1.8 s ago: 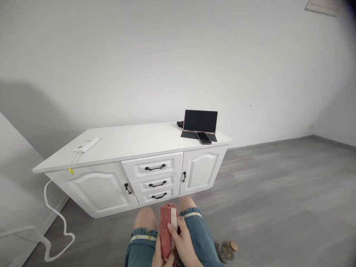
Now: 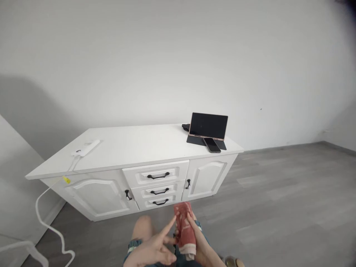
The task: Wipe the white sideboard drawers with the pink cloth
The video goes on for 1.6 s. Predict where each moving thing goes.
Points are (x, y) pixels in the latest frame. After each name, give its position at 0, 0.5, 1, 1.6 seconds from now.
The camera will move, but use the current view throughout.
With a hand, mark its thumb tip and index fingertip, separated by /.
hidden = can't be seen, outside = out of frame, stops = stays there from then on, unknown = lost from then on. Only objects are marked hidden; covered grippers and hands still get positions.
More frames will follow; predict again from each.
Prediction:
pink patterned cloth: (179, 217) (187, 235) (187, 236) (187, 238)
white drawer with black handle: (157, 174) (156, 175) (157, 187) (158, 207)
left hand: (172, 255)/(172, 220) (159, 177)/(157, 177) (160, 193)/(155, 196) (160, 215)/(159, 214)

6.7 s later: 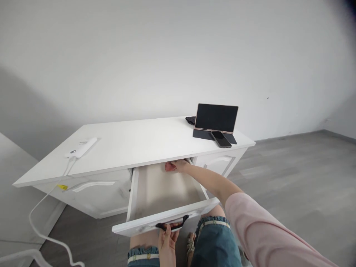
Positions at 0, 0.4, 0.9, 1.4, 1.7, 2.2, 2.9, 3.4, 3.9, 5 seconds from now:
pink patterned cloth: hidden (177, 192) (179, 197) (228, 227) (225, 232) (219, 237) (218, 230) (221, 230) (230, 231) (222, 230)
white drawer with black handle: (169, 217) (168, 216) (169, 216) (167, 200) (165, 183) (163, 171) stops
white drawer with black handle: hidden hidden hidden hidden (182, 203) (182, 203) (170, 187) (171, 192) (172, 216) (172, 230)
left hand: (169, 225)/(167, 227) (169, 225)/(167, 225) (170, 225)/(168, 222) (169, 206)/(167, 208) (166, 187)/(165, 190) (163, 173)/(162, 175) (164, 189)/(164, 188) (166, 196)/(164, 196) (168, 219)/(166, 221) (170, 230)/(167, 232)

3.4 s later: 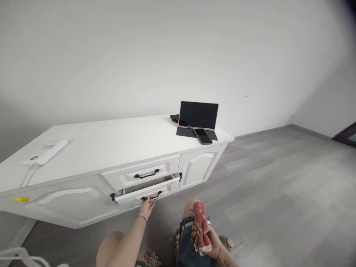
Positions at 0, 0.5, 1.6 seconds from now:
pink patterned cloth: (201, 225) (210, 224) (202, 224)
white drawer with black handle: (150, 194) (150, 219) (150, 233)
left hand: (150, 197)/(148, 198) (152, 220)/(150, 222) (154, 231)/(151, 233)
right hand: (202, 231)/(200, 230) (211, 229)/(208, 226) (203, 229)/(199, 226)

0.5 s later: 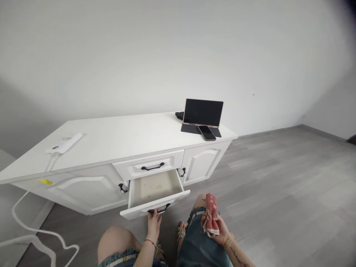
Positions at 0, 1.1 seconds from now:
pink patterned cloth: (211, 214) (204, 214)
white drawer with black handle: (156, 204) (156, 216)
left hand: (156, 209)/(154, 211) (158, 218)/(155, 220)
right hand: (212, 218)/(209, 216) (204, 218)/(200, 216)

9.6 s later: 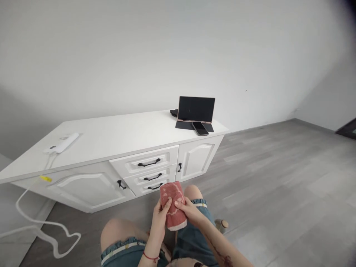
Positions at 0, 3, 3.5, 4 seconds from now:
pink patterned cloth: (173, 205) (179, 212) (184, 204) (183, 204)
left hand: (171, 200)/(170, 196) (174, 210)/(171, 193) (155, 189)/(152, 185) (147, 163)/(146, 163)

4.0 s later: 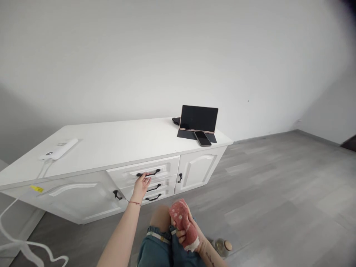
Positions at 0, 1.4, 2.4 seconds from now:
pink patterned cloth: (184, 222) (169, 177) (128, 204)
white drawer with black handle: (147, 171) (147, 208) (148, 213)
left hand: (146, 173)/(145, 173) (147, 215)/(147, 214) (148, 223)/(145, 225)
right hand: (186, 211)/(175, 221) (167, 173)/(164, 179) (139, 205)/(127, 208)

